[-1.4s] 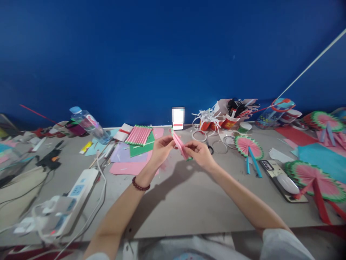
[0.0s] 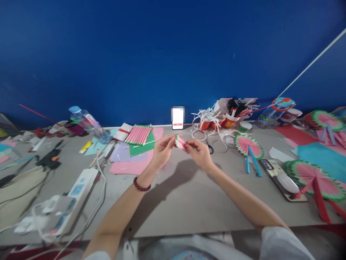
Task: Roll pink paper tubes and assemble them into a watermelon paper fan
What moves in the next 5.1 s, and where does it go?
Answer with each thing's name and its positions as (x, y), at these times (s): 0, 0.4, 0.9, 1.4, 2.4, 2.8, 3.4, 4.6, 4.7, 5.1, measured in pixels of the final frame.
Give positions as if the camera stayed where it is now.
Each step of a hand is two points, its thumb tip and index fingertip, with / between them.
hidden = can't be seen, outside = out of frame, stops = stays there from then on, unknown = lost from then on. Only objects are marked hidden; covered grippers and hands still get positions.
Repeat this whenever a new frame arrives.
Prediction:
folded pink paper strip with green ends: (181, 144) (186, 152) (189, 147) (184, 153) (182, 151) (180, 150) (176, 149) (173, 141) (174, 141) (181, 156)
left hand: (177, 139)/(180, 137) (183, 146)/(187, 143) (190, 157)/(192, 144) (182, 147)/(186, 146) (177, 137)/(174, 139) (178, 139)/(176, 141) (173, 135)/(171, 135) (163, 132)/(160, 129) (162, 132)/(160, 129) (180, 146)/(182, 136)
right hand: (186, 146)/(185, 147) (186, 147)/(187, 146) (190, 146)/(191, 147) (184, 152)/(184, 149) (182, 150)/(179, 150) (182, 150)/(179, 148) (181, 153)/(178, 157) (186, 144)/(184, 145) (186, 143)/(184, 145) (182, 151)/(180, 149)

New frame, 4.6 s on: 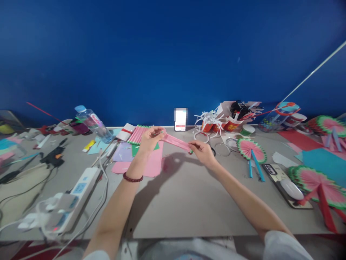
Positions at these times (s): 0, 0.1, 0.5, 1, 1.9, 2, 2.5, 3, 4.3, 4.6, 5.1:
folded pink paper strip with green ends: (176, 142) (177, 142) (184, 158) (186, 148) (190, 150) (191, 151) (192, 151) (178, 142) (183, 149) stops
left hand: (167, 133)/(163, 130) (166, 133)/(163, 130) (183, 148)/(185, 138) (186, 146)/(186, 147) (185, 150)/(189, 148) (186, 150)/(190, 149) (189, 154)/(195, 148) (181, 149)/(186, 147) (185, 148)/(183, 151) stops
right hand: (189, 145)/(187, 146) (189, 145)/(187, 147) (185, 152)/(183, 151) (190, 150)/(189, 148) (191, 151)/(193, 149) (190, 152)/(193, 148) (193, 151)/(194, 148) (189, 154)/(190, 148) (187, 150)/(185, 150) (189, 148)/(187, 151) (185, 150)/(185, 153)

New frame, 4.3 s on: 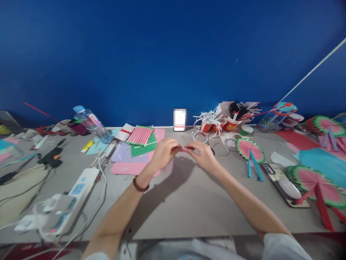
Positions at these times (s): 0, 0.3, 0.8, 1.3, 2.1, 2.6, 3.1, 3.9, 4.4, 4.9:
folded pink paper strip with green ends: (182, 149) (183, 151) (183, 151) (182, 149) (181, 146) (190, 151) (190, 150) (191, 151) stops
left hand: (184, 148)/(182, 151) (183, 149)/(183, 151) (181, 149)/(183, 153) (176, 146)/(177, 149) (181, 143)/(178, 132) (188, 152)/(189, 149) (188, 150)/(189, 148) (187, 151)/(191, 150) stops
right hand: (186, 150)/(184, 150) (188, 148)/(186, 151) (184, 150)/(184, 153) (189, 148)/(189, 151) (186, 148)/(185, 151) (188, 148)/(184, 149) (193, 151)/(191, 148) (194, 151)/(193, 150) stops

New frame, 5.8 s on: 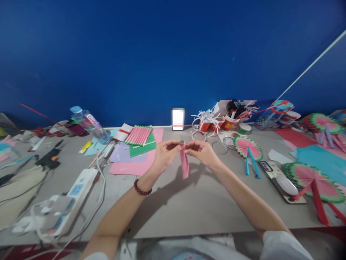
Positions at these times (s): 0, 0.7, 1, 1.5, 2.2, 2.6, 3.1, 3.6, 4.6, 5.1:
folded pink paper strip with green ends: (184, 160) (184, 162) (183, 159) (184, 156) (175, 149) (172, 146) (179, 139) (180, 157) (183, 150) (175, 141)
left hand: (184, 146)/(182, 144) (183, 144)/(179, 145) (179, 141)/(176, 145) (184, 146)/(181, 148) (172, 135)/(170, 139) (163, 131)/(163, 135) (166, 135)/(163, 133) (181, 157)/(181, 158) (187, 152)/(189, 153) (179, 143)/(179, 143)
right hand: (185, 152)/(185, 149) (182, 153)/(182, 156) (181, 153)/(180, 159) (182, 151)/(181, 155) (180, 157)/(177, 157) (180, 155)/(178, 158) (192, 140)/(190, 139) (191, 145)/(188, 140) (190, 141)/(188, 138) (182, 154)/(180, 151)

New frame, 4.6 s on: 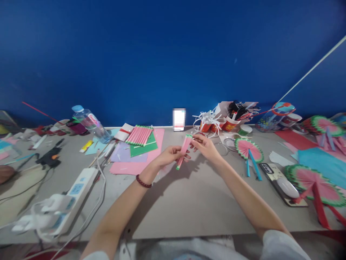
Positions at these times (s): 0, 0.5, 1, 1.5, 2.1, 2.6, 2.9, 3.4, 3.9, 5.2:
folded pink paper strip with green ends: (184, 151) (176, 142) (178, 142) (181, 144) (183, 147) (182, 150) (182, 149) (181, 148) (181, 148) (180, 152)
left hand: (189, 153)/(190, 153) (180, 144)/(180, 143) (173, 139)/(170, 141) (173, 141)/(170, 142) (174, 148)/(173, 148) (171, 152)/(173, 152) (170, 150)/(173, 150) (173, 149)/(173, 150) (171, 149)/(174, 149) (180, 143)/(179, 143)
right hand: (191, 142)/(189, 138) (183, 154)/(181, 152) (189, 145)/(188, 148) (192, 145)/(192, 147) (192, 146)/(191, 148) (189, 150)/(189, 152) (190, 149)/(188, 150) (190, 147)/(188, 149) (191, 148)/(187, 148) (185, 148)/(183, 145)

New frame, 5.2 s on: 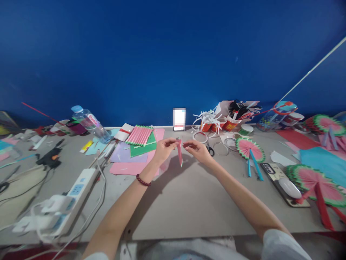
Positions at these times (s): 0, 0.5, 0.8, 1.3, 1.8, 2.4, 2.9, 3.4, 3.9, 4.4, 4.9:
folded pink paper strip with green ends: (180, 152) (183, 154) (180, 154) (186, 151) (185, 153) (182, 158) (184, 159) (186, 160) stops
left hand: (180, 143)/(179, 143) (186, 147)/(186, 145) (183, 145)/(184, 145) (186, 148)/(187, 150) (187, 149)/(188, 149) (186, 148)/(188, 148) (189, 149)/(188, 146) (193, 152)/(191, 152) (192, 150)/(191, 152) (195, 153)/(195, 156) (192, 151)/(194, 154)
right hand: (185, 148)/(183, 145) (189, 146)/(188, 145) (189, 147)/(187, 146) (188, 151)/(191, 149) (189, 149)/(192, 147) (189, 148)/(190, 147) (189, 147)/(192, 146) (190, 146)/(191, 146) (191, 144)/(192, 146) (192, 142)/(193, 143) (190, 145)/(191, 149)

